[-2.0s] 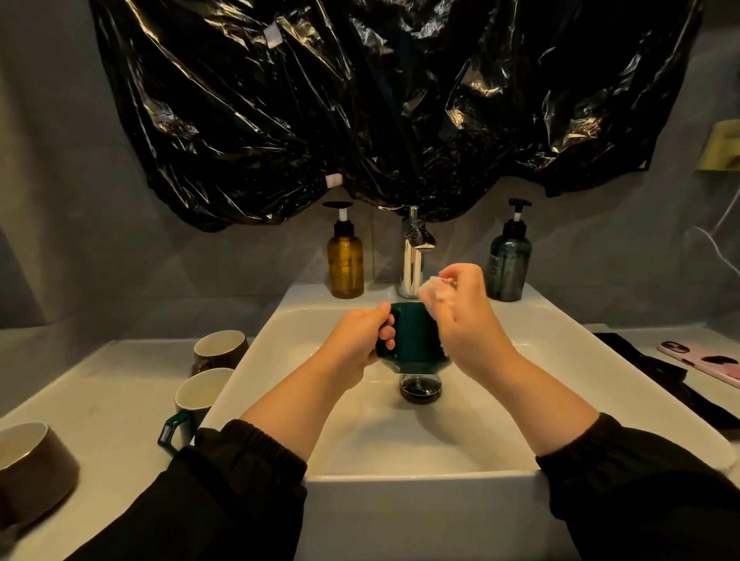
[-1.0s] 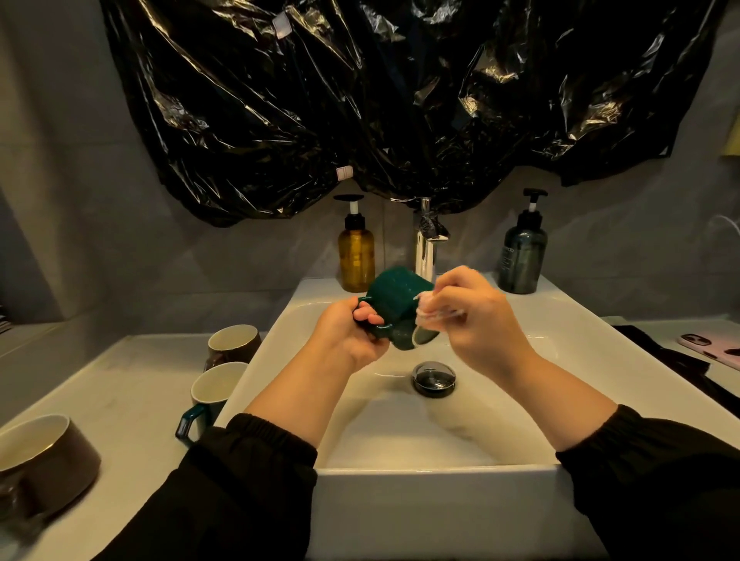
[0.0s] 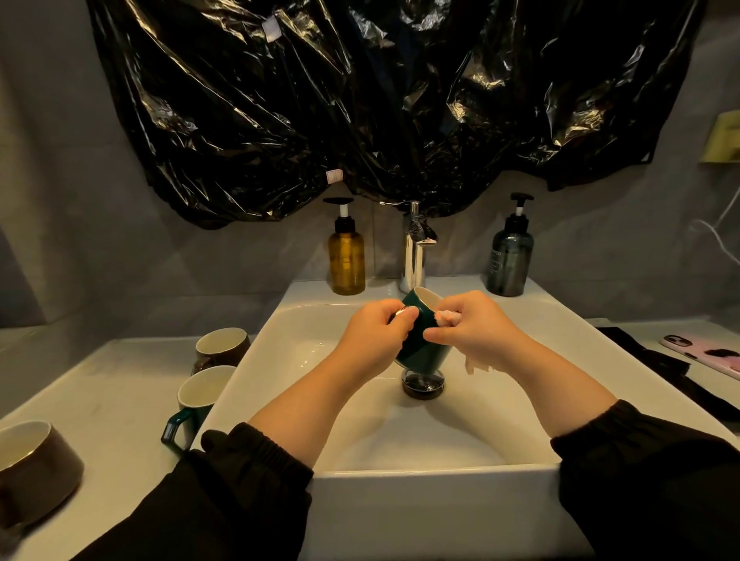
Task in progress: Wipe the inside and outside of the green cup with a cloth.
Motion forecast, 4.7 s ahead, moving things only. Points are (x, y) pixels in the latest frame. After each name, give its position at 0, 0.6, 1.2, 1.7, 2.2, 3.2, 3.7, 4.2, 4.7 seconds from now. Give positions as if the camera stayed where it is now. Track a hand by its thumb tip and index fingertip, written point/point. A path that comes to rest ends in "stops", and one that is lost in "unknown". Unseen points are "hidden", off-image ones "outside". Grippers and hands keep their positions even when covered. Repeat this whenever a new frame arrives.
dark green mug: (423, 332) (430, 332) (428, 323) (435, 329) (427, 321) (413, 305) (411, 304) (412, 308) (418, 316)
pink patterned cloth: (456, 326) (500, 347) (482, 302) (485, 308) (481, 302) (469, 321) (460, 313) (474, 320) (480, 327)
left hand: (414, 305)/(419, 323) (423, 373)/(435, 290) (434, 369)/(424, 286) (435, 374)/(427, 285) (434, 367)/(418, 281) (428, 336)/(395, 268) (426, 338)/(397, 270) (426, 343)/(397, 273) (430, 349)/(404, 276)
right hand: (422, 330)/(430, 337) (461, 318)/(430, 325) (471, 277)/(458, 276) (468, 287)/(456, 289) (471, 279)/(457, 280) (462, 295)/(437, 282) (447, 302)/(432, 281) (461, 306)/(443, 301) (465, 316)/(445, 307)

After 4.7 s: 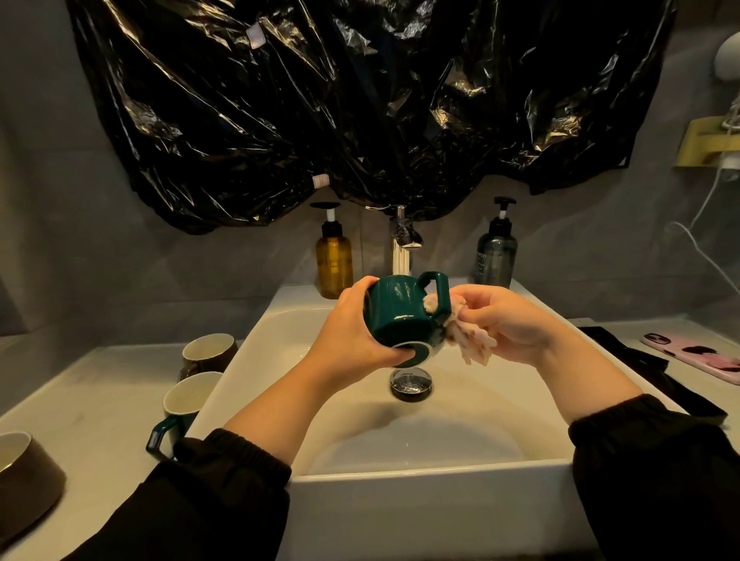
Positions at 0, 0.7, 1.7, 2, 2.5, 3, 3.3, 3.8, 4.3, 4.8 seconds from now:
dark green mug: (404, 319) (399, 315) (390, 312) (396, 314) (406, 312) (414, 310) (409, 299) (410, 320) (408, 310) (401, 318)
pink patterned cloth: (464, 329) (471, 280) (415, 323) (408, 316) (448, 323) (471, 339) (465, 318) (421, 280) (426, 279) (418, 297)
left hand: (415, 351)/(389, 280) (410, 355)/(388, 277) (406, 348)/(374, 275) (418, 349)/(385, 276) (418, 351)/(390, 270) (424, 361)/(383, 263) (422, 342)/(394, 267) (423, 364)/(408, 285) (419, 355)/(393, 277) (422, 358)/(398, 291)
right hand: (450, 318)/(429, 309) (471, 269)/(472, 253) (412, 317)/(406, 314) (416, 312)/(404, 307) (427, 293)/(426, 305) (445, 301)/(444, 310) (466, 273)/(446, 297) (415, 283)/(407, 279) (431, 284)/(421, 277) (408, 301)/(405, 284)

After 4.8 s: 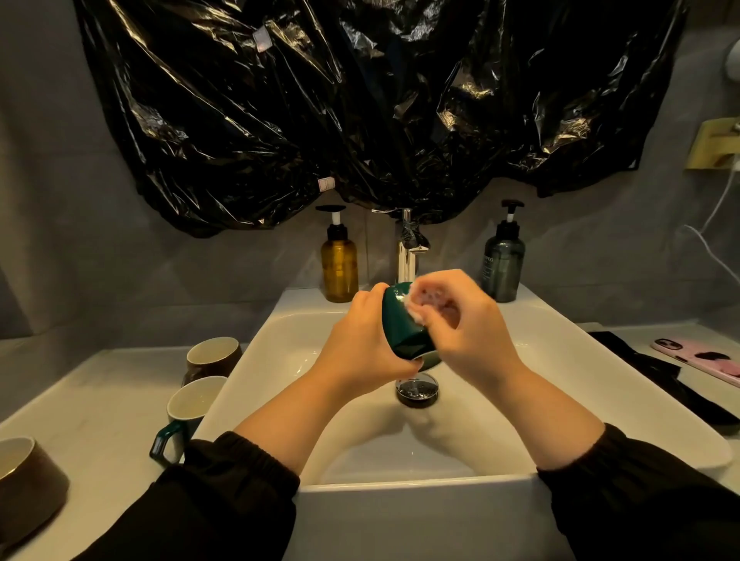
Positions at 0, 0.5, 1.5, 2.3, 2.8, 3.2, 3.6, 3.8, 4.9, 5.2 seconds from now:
dark green mug: (408, 323) (388, 315) (405, 332) (375, 308) (384, 310) (401, 318) (425, 332) (426, 347) (414, 321) (414, 324)
pink patterned cloth: (425, 302) (403, 311) (411, 306) (399, 295) (410, 296) (459, 314) (457, 323) (470, 354) (437, 287) (430, 293)
left hand: (429, 364)/(405, 296) (422, 340)/(391, 298) (409, 323)/(396, 311) (375, 293)/(384, 311) (385, 297)/(380, 312) (404, 314)/(382, 294) (429, 379)/(416, 279) (423, 388)/(421, 285) (426, 363)/(405, 283) (426, 366)/(406, 288)
right hand: (416, 306)/(413, 289) (410, 320)/(392, 309) (420, 302)/(400, 284) (401, 316)/(386, 312) (411, 307)/(397, 304) (458, 281)/(449, 271) (441, 282)/(428, 278) (423, 310)/(418, 319) (431, 291)/(427, 255) (426, 287)/(416, 268)

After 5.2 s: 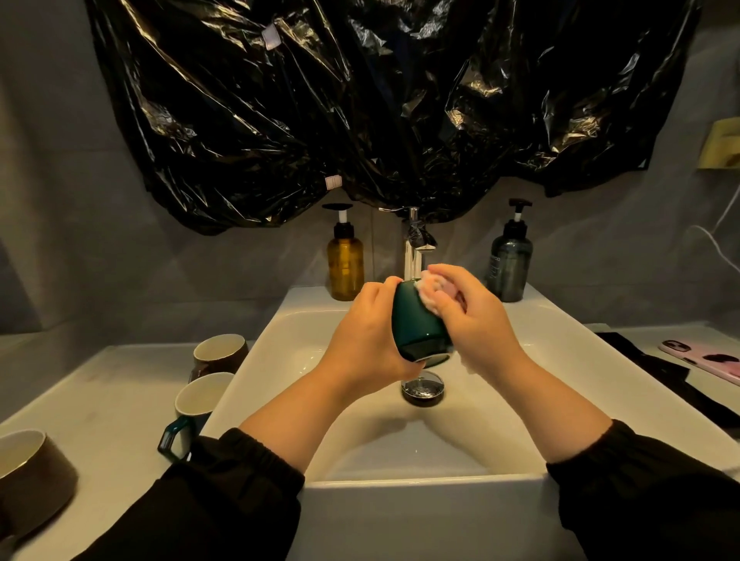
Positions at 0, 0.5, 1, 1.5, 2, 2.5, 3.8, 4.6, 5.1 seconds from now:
dark green mug: (421, 323) (396, 299) (438, 338) (435, 363) (426, 362) (402, 345) (391, 315) (392, 289) (397, 307)
pink patterned cloth: (437, 291) (440, 316) (463, 326) (486, 363) (487, 365) (435, 295) (411, 287) (424, 321) (426, 283)
left hand: (432, 365)/(414, 287) (421, 334)/(390, 271) (434, 385)/(430, 291) (428, 396)/(446, 302) (398, 323)/(403, 340) (370, 312)/(376, 327) (374, 318)/(389, 324) (363, 313)/(379, 316) (382, 317)/(396, 318)
right hand: (434, 286)/(423, 267) (434, 297)/(417, 279) (448, 282)/(434, 295) (440, 343)/(441, 341) (445, 353)/(448, 349) (405, 317)/(392, 301) (408, 306)/(398, 305) (405, 346)/(400, 335) (426, 299)/(416, 273)

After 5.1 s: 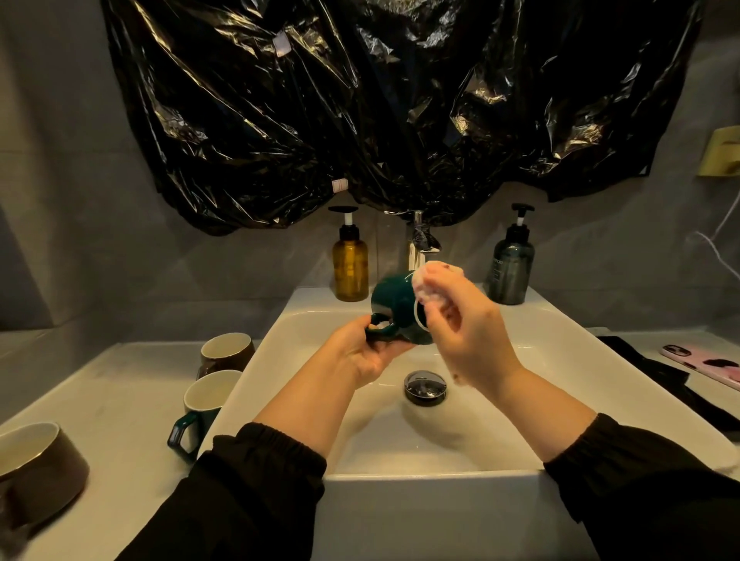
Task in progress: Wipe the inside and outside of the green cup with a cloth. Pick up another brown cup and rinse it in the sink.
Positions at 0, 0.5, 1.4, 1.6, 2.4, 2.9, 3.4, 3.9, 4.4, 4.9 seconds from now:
dark green mug: (401, 308) (396, 300) (433, 316) (432, 309) (108, 352) (137, 405) (154, 414) (146, 415) stops
pink patterned cloth: (430, 285) (417, 355) (467, 359) (463, 377) (263, 363) (260, 368) (254, 382) (220, 382) (128, 366) outside
brown mug: (38, 472) (38, 472) (38, 472) (38, 472) (38, 472) (38, 472) (38, 472) (38, 472) (49, 463) outside
left hand: (386, 318)/(400, 319) (370, 316)/(386, 318) (392, 300)/(406, 309) (383, 297)/(398, 303) (58, 355)/(68, 385) (109, 404)/(120, 418) (129, 417)/(116, 409) (89, 445)/(100, 432) (16, 474)/(19, 495) outside
right hand: (430, 300)/(421, 275) (407, 344)/(400, 333) (467, 273)/(452, 285) (446, 305)/(431, 313) (263, 312)/(261, 336) (257, 324)/(258, 344) (247, 331)/(251, 347) (221, 347)/(228, 355) (156, 334)/(174, 343) (61, 505)/(90, 493)

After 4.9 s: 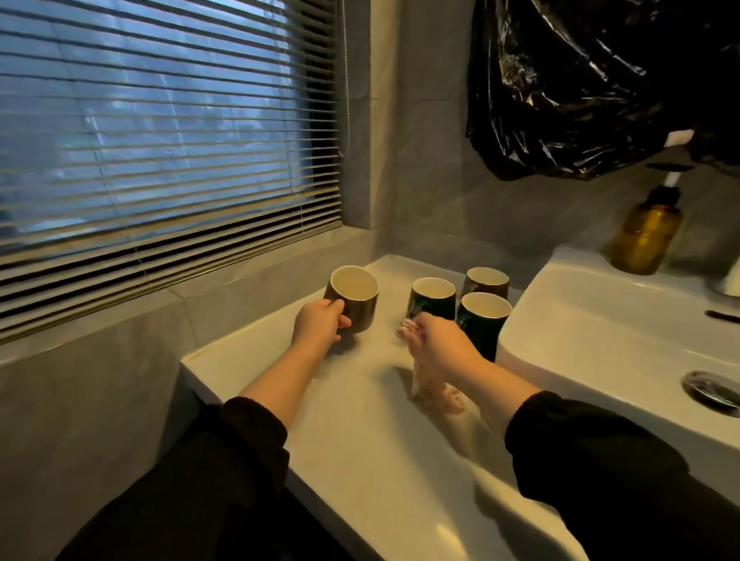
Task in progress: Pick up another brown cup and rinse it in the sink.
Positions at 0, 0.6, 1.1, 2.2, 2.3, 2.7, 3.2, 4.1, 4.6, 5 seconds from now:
pink patterned cloth: (430, 376) (425, 355) stops
brown mug: (353, 298) (613, 259) outside outside outside (696, 295) (685, 292) (690, 302) outside outside
left hand: (336, 300)/(346, 309) (583, 263)/(583, 283) outside outside (728, 304)/(732, 327) (680, 262)/(687, 281) (662, 259)/(675, 277) (663, 270)/(681, 285) (706, 296)/(733, 302) (735, 296)/(712, 303)
right hand: (400, 331)/(408, 334) (679, 264)/(641, 299) outside outside outside outside outside outside outside outside

